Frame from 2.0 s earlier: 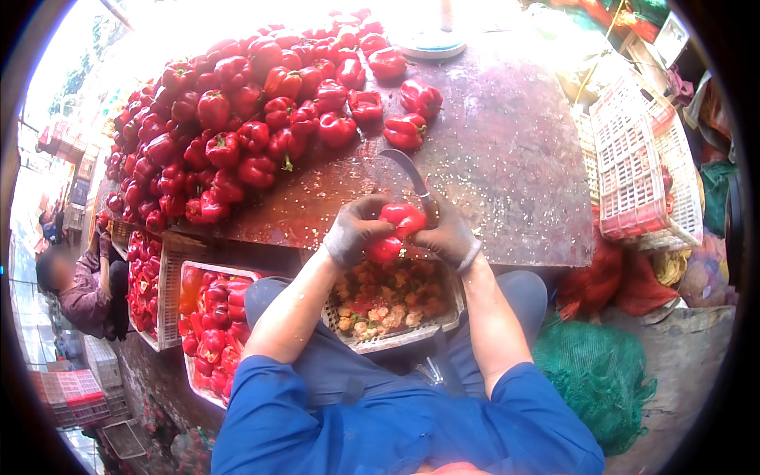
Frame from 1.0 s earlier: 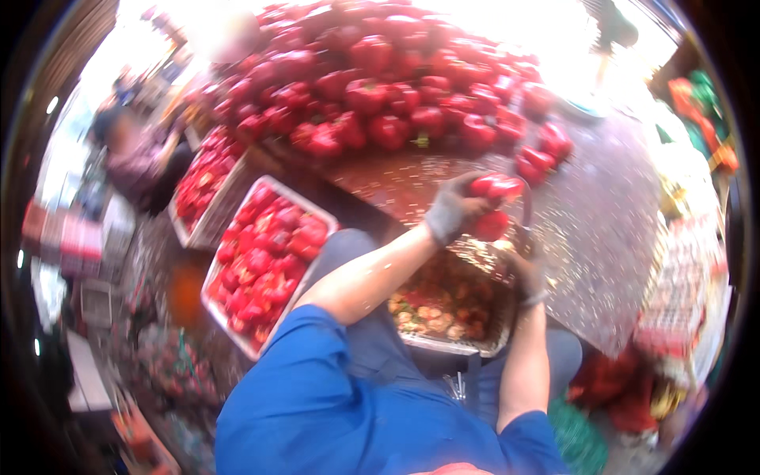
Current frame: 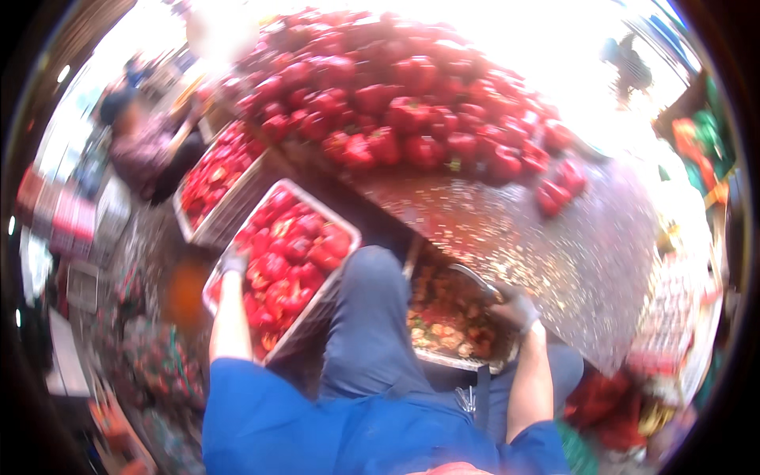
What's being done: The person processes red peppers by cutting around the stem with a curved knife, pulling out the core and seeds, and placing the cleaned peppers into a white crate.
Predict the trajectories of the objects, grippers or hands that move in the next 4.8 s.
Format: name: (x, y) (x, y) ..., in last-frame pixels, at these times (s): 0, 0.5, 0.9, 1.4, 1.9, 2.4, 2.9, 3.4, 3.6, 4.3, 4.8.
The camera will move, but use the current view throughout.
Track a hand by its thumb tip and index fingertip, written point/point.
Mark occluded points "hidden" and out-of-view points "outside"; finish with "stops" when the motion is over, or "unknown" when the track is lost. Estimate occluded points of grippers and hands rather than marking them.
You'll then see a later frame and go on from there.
curved knife: (484, 284) (541, 244) (553, 248) (543, 242) (510, 246) (505, 261) (538, 247) (558, 253) (553, 248) (546, 243) (541, 239)
red bell pepper: (533, 159) (533, 159) (519, 155) (522, 234) (508, 247) (495, 237) (515, 244) (529, 255) (523, 256) (514, 266) (513, 258)
left hand: (242, 251)/(234, 243) (489, 173)/(495, 153) (505, 158)/(507, 152) (499, 238)/(502, 224) (503, 245)/(496, 237) (483, 215)/(479, 212) (501, 225)/(504, 226) (516, 253)/(515, 238) (519, 272)/(519, 247) (505, 261)/(511, 241) (501, 245)/(503, 241)
right hand: (487, 303)/(483, 282) (526, 274)/(528, 258) (539, 277)/(541, 265) (540, 265)/(537, 255) (508, 268)/(512, 266) (507, 284)/(509, 284) (517, 264)/(519, 262) (530, 262)/(531, 256) (521, 263)/(527, 259) (522, 271)/(523, 268) (512, 267)/(516, 261)

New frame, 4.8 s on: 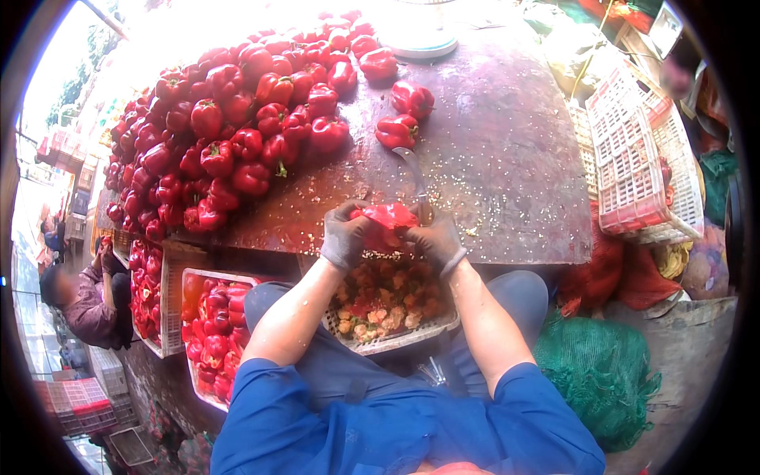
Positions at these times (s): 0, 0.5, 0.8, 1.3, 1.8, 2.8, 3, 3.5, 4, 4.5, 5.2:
curved knife: (418, 182) (430, 183) (401, 202) (391, 251) (397, 234) (470, 173) (473, 172) (441, 170) (384, 203) (382, 219) (436, 182)
red bell pepper: (386, 224) (376, 208) (326, 186) (181, 318) hidden hidden hidden hidden hidden hidden hidden
red bell pepper: (412, 100) (412, 100) (412, 100) (412, 100) (412, 100) (409, 103) (405, 109) (375, 147) (371, 211) (343, 197) (390, 219)
left hand: (373, 216)/(375, 210) (360, 203)/(361, 197) (302, 188)/(303, 181) (182, 323)/(176, 321) (210, 323)/(197, 320) (424, 94)/(390, 89) (410, 111)/(389, 99) (363, 163)/(359, 140) (364, 226)/(357, 209) (342, 199)/(335, 196) (387, 228)/(386, 216)
right hand: (400, 229)/(405, 219) (421, 221)/(428, 214) (409, 239)/(407, 230) (419, 267)/(411, 256) (412, 261)/(412, 251) (453, 215)/(453, 204) (455, 211)/(455, 200) (437, 209)/(436, 195) (389, 231)/(394, 225) (390, 245)/(399, 241) (407, 221)/(407, 208)

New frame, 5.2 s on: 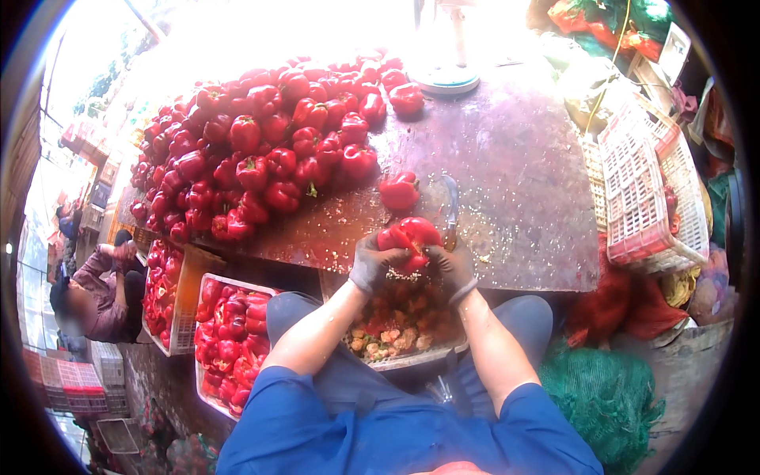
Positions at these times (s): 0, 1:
red bell pepper: (408, 242) (435, 251)
left hand: (405, 250)/(405, 239) (425, 276)/(428, 255)

